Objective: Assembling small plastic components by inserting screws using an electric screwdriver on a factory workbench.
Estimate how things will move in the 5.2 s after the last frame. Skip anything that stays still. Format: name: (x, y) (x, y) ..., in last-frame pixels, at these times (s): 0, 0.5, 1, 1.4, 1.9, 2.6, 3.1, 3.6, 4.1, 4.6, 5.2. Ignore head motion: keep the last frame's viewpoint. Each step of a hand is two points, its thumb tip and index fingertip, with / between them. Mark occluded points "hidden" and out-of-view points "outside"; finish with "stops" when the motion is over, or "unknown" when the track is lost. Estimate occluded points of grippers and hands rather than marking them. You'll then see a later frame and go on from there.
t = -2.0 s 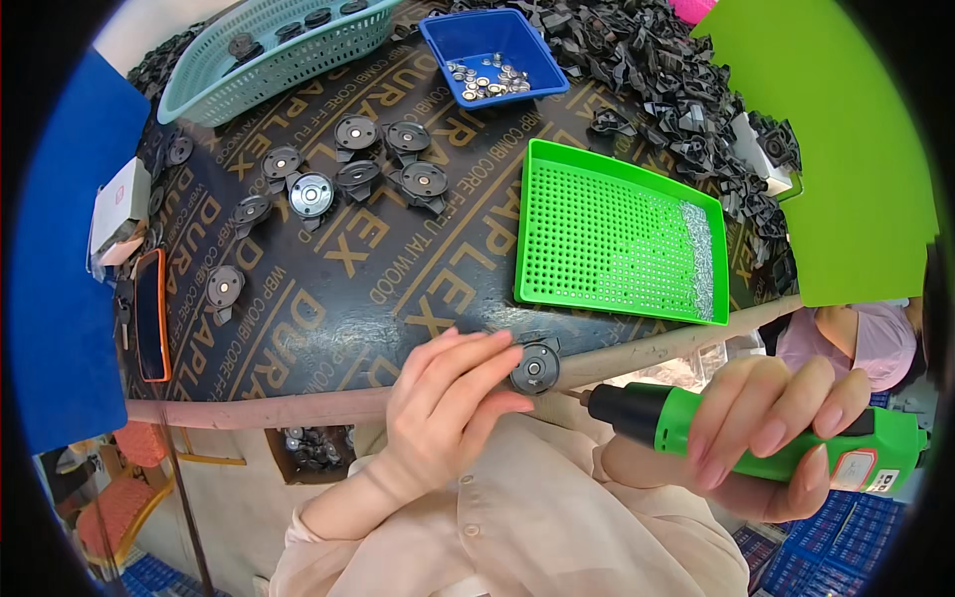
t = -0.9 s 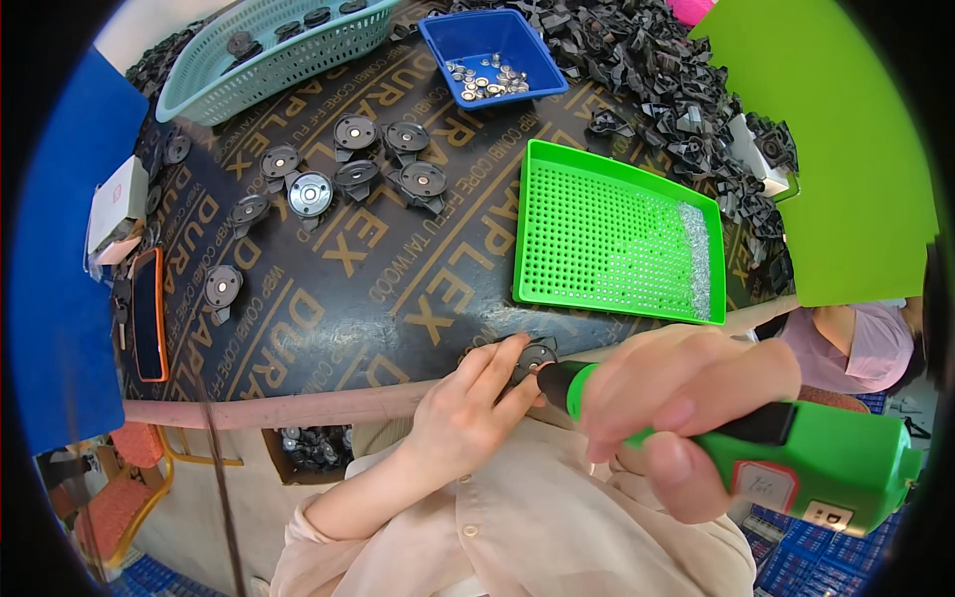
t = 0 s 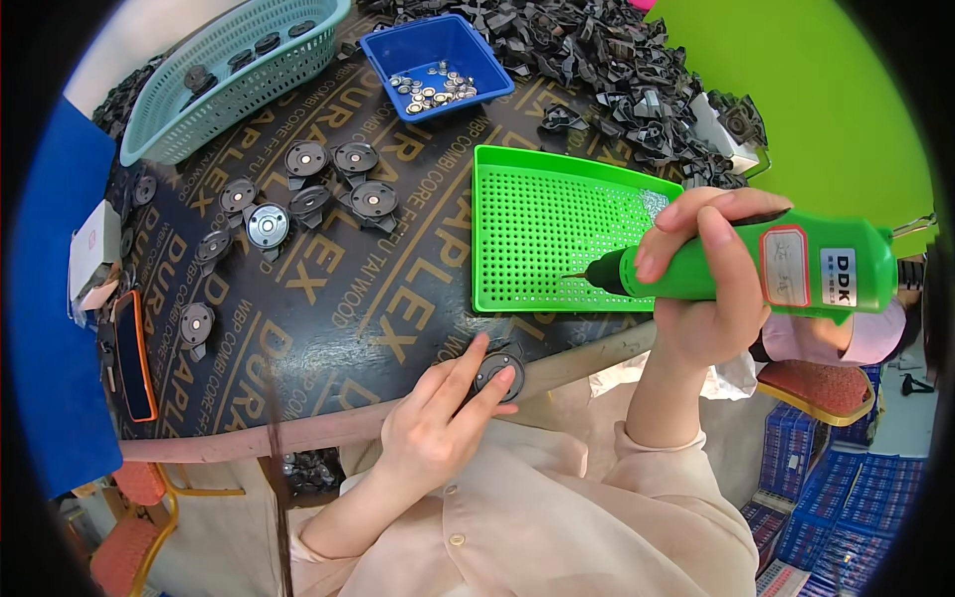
green electric screwdriver: (743, 266) (744, 273) (715, 435) (700, 456) (777, 389) (751, 269) (745, 279) (745, 410) (718, 420) (744, 289) (751, 322)
round black plastic part: (373, 201) (373, 201) (373, 201) (373, 201) (373, 201) (482, 367) (497, 382) stops
left hand: (498, 398)/(504, 366) (497, 398)/(500, 363) (493, 398)/(506, 359) (502, 394)/(503, 360) (285, 394)/(283, 335) (453, 412)/(481, 379) (502, 413)/(504, 385) (484, 405)/(502, 382) (486, 403)/(499, 383) (495, 405)/(499, 383) (498, 403)/(500, 382)
right hand: (720, 220)/(715, 195) (733, 230)/(725, 205) (678, 455)/(715, 405) (667, 479)/(709, 433) (817, 397)/(830, 353) (729, 236)/(723, 208) (727, 244)/(723, 218) (744, 429)/(784, 366) (664, 424)/(695, 374) (737, 253)/(729, 221) (789, 293)/(780, 241)

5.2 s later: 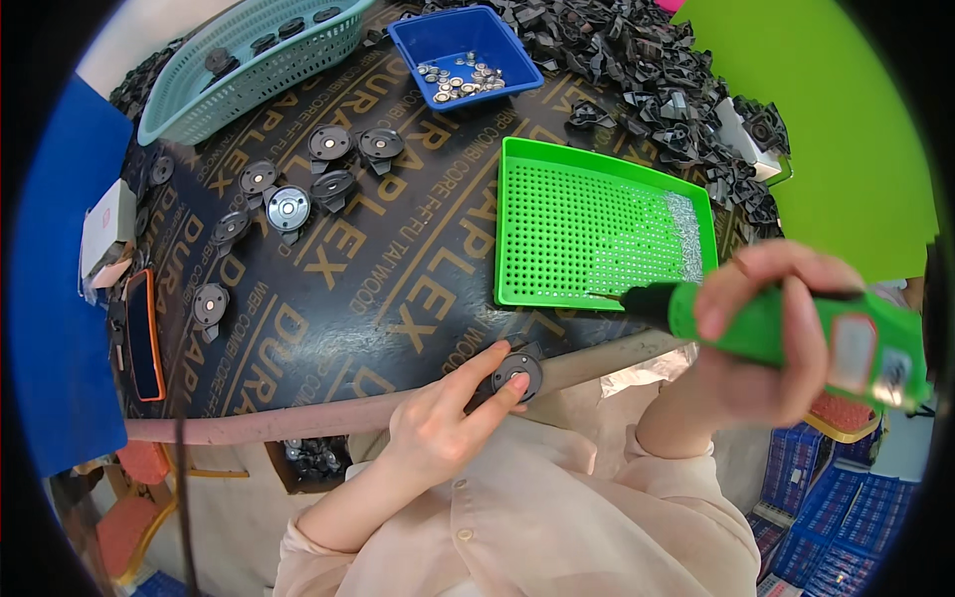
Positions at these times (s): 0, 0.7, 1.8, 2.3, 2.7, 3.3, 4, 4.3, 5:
green electric screwdriver: (773, 328) (716, 457) (765, 275) (734, 446) (721, 473) (794, 337) (774, 288) (784, 304) (758, 410)
round black plastic part: (210, 304) (210, 304) (210, 304) (210, 304) (210, 304) (205, 309) (512, 375) (531, 367) (537, 368)
left hand: (513, 397)/(517, 376) (513, 399)/(513, 382) (496, 395)/(517, 371) (501, 394)/(520, 366) (503, 401)/(512, 370) (205, 317)/(181, 310) (508, 380)/(500, 334) (528, 401)/(537, 368) (523, 394)/(533, 366)
right hand: (811, 302)/(805, 250) (625, 490)/(680, 434) (756, 232)/(752, 197) (708, 471)/(745, 426) (648, 510)/(701, 474) (826, 315)/(840, 272) (760, 251)/(756, 225) (786, 263)/(793, 231) (723, 414)/(753, 368)

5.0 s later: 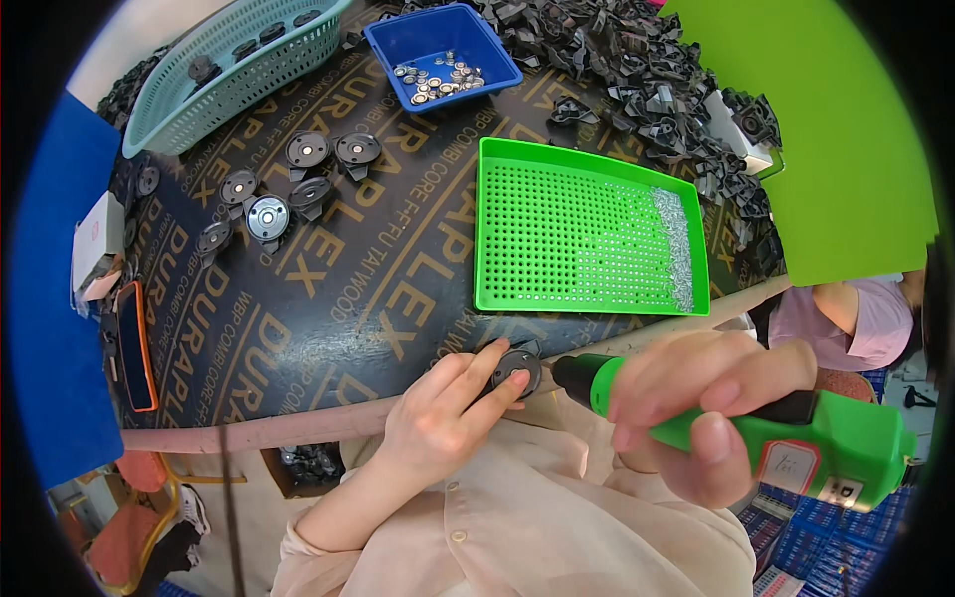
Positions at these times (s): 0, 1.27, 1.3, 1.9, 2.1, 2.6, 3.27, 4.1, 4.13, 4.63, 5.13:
green electric screwdriver: (739, 422) (773, 391) (770, 420) (738, 454) (750, 453) (748, 462) (741, 459) (721, 464) (720, 465) (760, 304) (754, 303)
left hand: (504, 398)/(513, 370) (511, 396)/(513, 372) (510, 397)/(513, 373) (504, 397)/(513, 372) (512, 406)/(516, 366) (524, 410)/(533, 391) (519, 411)/(526, 385) (510, 395)/(513, 362) stops
right hand: (700, 426)/(733, 378) (816, 372)/(826, 316) (805, 418)/(827, 369) (719, 494)/(763, 441) (776, 507)/(809, 449) (794, 515)/(825, 454) (780, 508)/(807, 449) (629, 491)/(686, 449) (626, 493)/(685, 453) (750, 278)/(751, 237) (741, 278)/(743, 242)

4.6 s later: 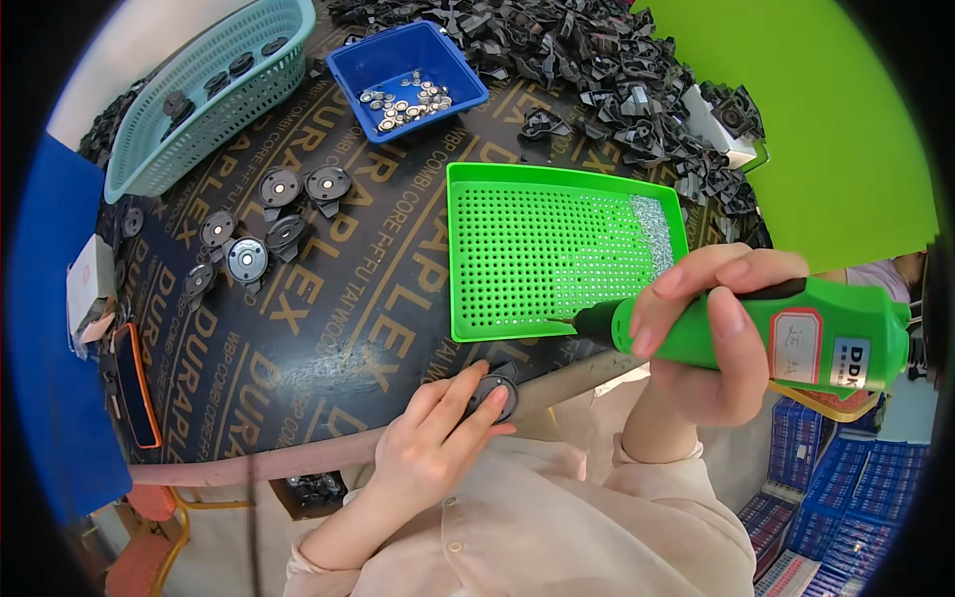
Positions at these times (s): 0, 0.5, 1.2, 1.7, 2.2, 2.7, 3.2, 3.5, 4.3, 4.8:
green electric screwdriver: (743, 330) (736, 331) (680, 456) (645, 490) (736, 419) (783, 367) (749, 275) (744, 279) (720, 459) (716, 460)
round black plastic part: (198, 279) (198, 279) (198, 279) (198, 279) (198, 279) (199, 285) (471, 406) (508, 404) (516, 398) (516, 398)
left hand: (495, 428)/(496, 390) (496, 422)/(496, 390) (500, 419)/(501, 386) (498, 424)/(497, 392) (242, 501)/(218, 480) (202, 306)/(195, 287) (448, 428)/(465, 411) (504, 436)/(513, 412) (510, 426)/(512, 398) (513, 425)/(514, 399)
right hand: (732, 302)/(733, 260) (722, 304)/(724, 267) (663, 492)/(706, 434) (585, 505)/(625, 459) (785, 427)/(802, 369) (810, 343)/(823, 291) (723, 228)/(733, 203) (722, 233)/(717, 206) (718, 479)/(756, 428) (665, 487)/(705, 441)

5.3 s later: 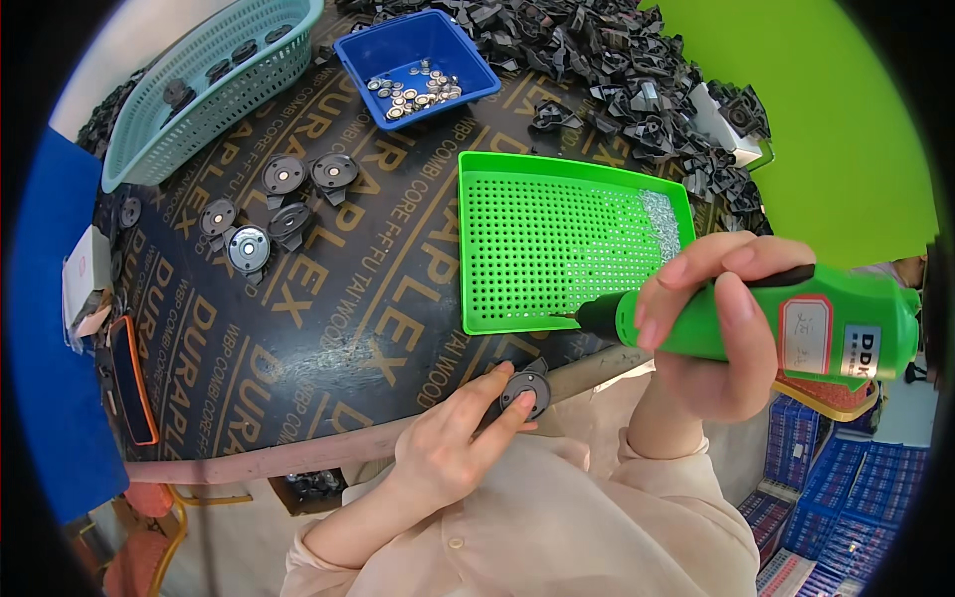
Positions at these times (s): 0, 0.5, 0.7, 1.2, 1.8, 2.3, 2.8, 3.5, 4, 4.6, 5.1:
green electric screwdriver: (749, 321) (761, 409) (720, 465) (705, 477) (749, 334) (738, 326) (742, 470) (724, 483) (781, 417) (766, 321) (722, 321)
round black plastic part: (249, 249) (249, 249) (249, 249) (249, 249) (249, 249) (249, 249) (249, 249) (249, 249) (249, 249) (268, 323) (491, 403)
left hand: (521, 417)/(522, 395) (523, 417)/(521, 393) (526, 419)/(522, 394) (522, 417)/(520, 396) (524, 419)/(526, 392) (522, 420)/(526, 392) (518, 417)/(526, 381) (503, 428)/(508, 391) (226, 318)/(214, 312) (263, 335)/(240, 311) (480, 409)/(488, 370)
right hand: (746, 292)/(740, 249) (825, 415)/(839, 362) (710, 509)/(763, 453) (668, 520)/(720, 472) (768, 318)/(771, 267) (722, 299)/(722, 256) (754, 531)/(794, 479) (727, 537)/(777, 481) (823, 438)/(843, 381) (780, 308)/(784, 255) (729, 290)/(722, 243)

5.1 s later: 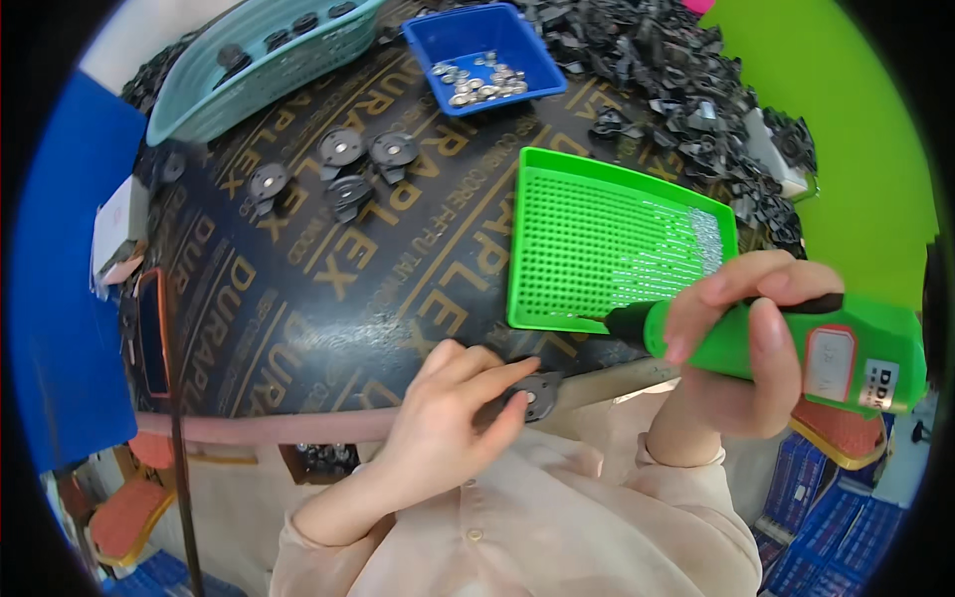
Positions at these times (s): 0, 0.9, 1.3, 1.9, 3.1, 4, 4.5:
green electric screwdriver: (766, 345) (760, 457) (740, 459) (781, 360) (719, 490) (766, 352) (764, 352)
left hand: (515, 401)/(529, 364) (539, 427)/(542, 393) (539, 425)/(539, 392) stops
right hand: (775, 317)/(775, 271) (796, 515)/(832, 451) (733, 492)/(778, 439) (802, 342)/(805, 284) (682, 521)/(734, 476) (765, 323)/(774, 274) (747, 313)/(754, 272)

